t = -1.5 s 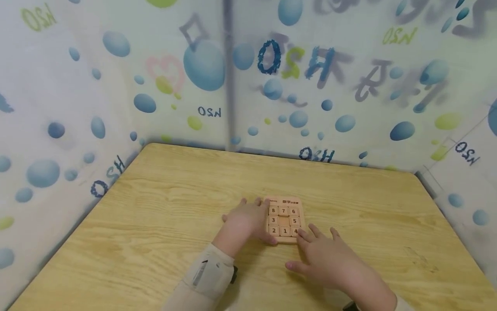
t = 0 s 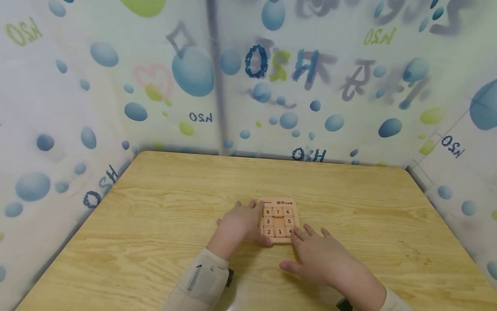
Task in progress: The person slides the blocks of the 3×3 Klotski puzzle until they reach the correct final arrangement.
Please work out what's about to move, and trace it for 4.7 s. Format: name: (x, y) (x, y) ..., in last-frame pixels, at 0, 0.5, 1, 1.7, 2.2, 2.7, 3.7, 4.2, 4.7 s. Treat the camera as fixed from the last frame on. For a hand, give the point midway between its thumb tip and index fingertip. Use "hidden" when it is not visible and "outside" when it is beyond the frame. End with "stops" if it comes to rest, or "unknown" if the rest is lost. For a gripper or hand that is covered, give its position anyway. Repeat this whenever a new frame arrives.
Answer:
right hand: (281, 248) (267, 247) (281, 241) (275, 234) (274, 230) (280, 234) (280, 247) (278, 251) (279, 244)

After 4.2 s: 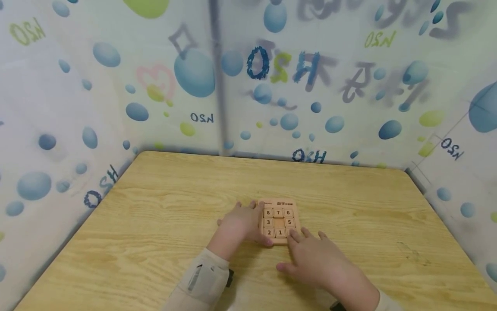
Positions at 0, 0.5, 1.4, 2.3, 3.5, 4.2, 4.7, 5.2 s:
right hand: (279, 251) (280, 245) (279, 245) (277, 251) (279, 249) (277, 250) (273, 248) (277, 241)

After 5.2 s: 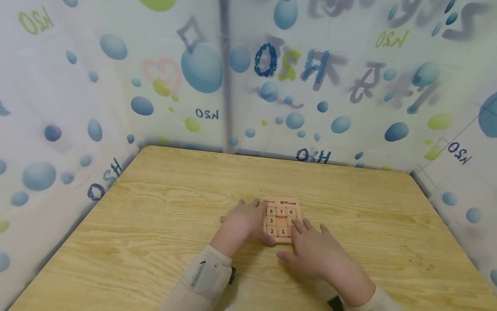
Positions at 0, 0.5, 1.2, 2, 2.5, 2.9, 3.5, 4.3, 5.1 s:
wooden number 2 tile: (272, 231) (272, 231) (272, 231) (272, 231) (272, 231) (272, 232) (282, 232) stops
wooden number 4 tile: hidden hidden (293, 232) (292, 221) (292, 221) (292, 221) (292, 221) (292, 221) hidden
wooden number 5 tile: (292, 221) (292, 222) (282, 221) stops
wooden number 8 tile: (271, 211) (271, 211) (271, 211) (271, 211) (271, 211) (271, 211) (271, 211) (271, 211) (272, 221)
right hand: (280, 240) (274, 234) (280, 245) (273, 245) (273, 248) (262, 246) (277, 248) (280, 244) (273, 232)

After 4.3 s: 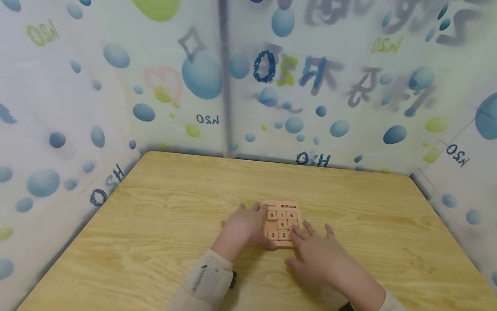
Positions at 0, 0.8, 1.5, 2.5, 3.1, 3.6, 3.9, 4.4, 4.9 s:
wooden number 1 tile: hidden hidden hidden hidden (295, 235) (293, 225) stops
wooden number 6 tile: (292, 216) (292, 216) (292, 215) (282, 215) stops
wooden number 8 tile: (272, 215) (273, 225) stops
right hand: (281, 247) (273, 235) (284, 226) (286, 231) (287, 238) (278, 243) (280, 248) (266, 247) (261, 238)

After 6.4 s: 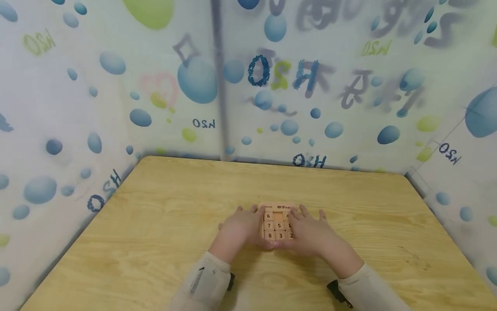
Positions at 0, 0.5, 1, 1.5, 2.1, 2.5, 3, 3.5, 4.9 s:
wooden number 1 tile: (290, 225) (290, 222) (290, 217) (289, 213) stops
wooden number 2 tile: (291, 236) (291, 236) (291, 236) (290, 227) (290, 225) (290, 225) hidden hidden hidden
wooden number 3 tile: (280, 236) (280, 236) (280, 236) (280, 236) (291, 235) hidden hidden hidden hidden
wooden number 4 tile: (289, 216) (278, 216) (278, 216) (278, 216) (278, 216) (278, 216) hidden hidden (276, 215)
right hand: (272, 229) (275, 230) (279, 237) (276, 245) (279, 250) (264, 257) (262, 248) (260, 242) (258, 232)

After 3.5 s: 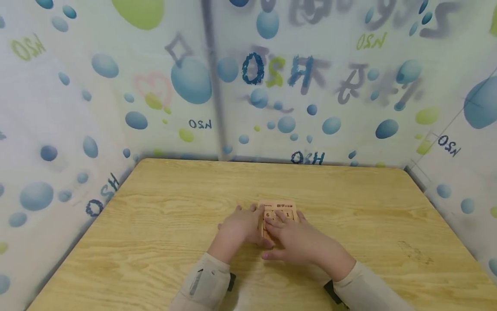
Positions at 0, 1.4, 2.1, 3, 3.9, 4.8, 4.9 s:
right hand: (258, 241) (257, 231) (262, 228) (279, 238) (268, 248) (257, 250) (256, 249)

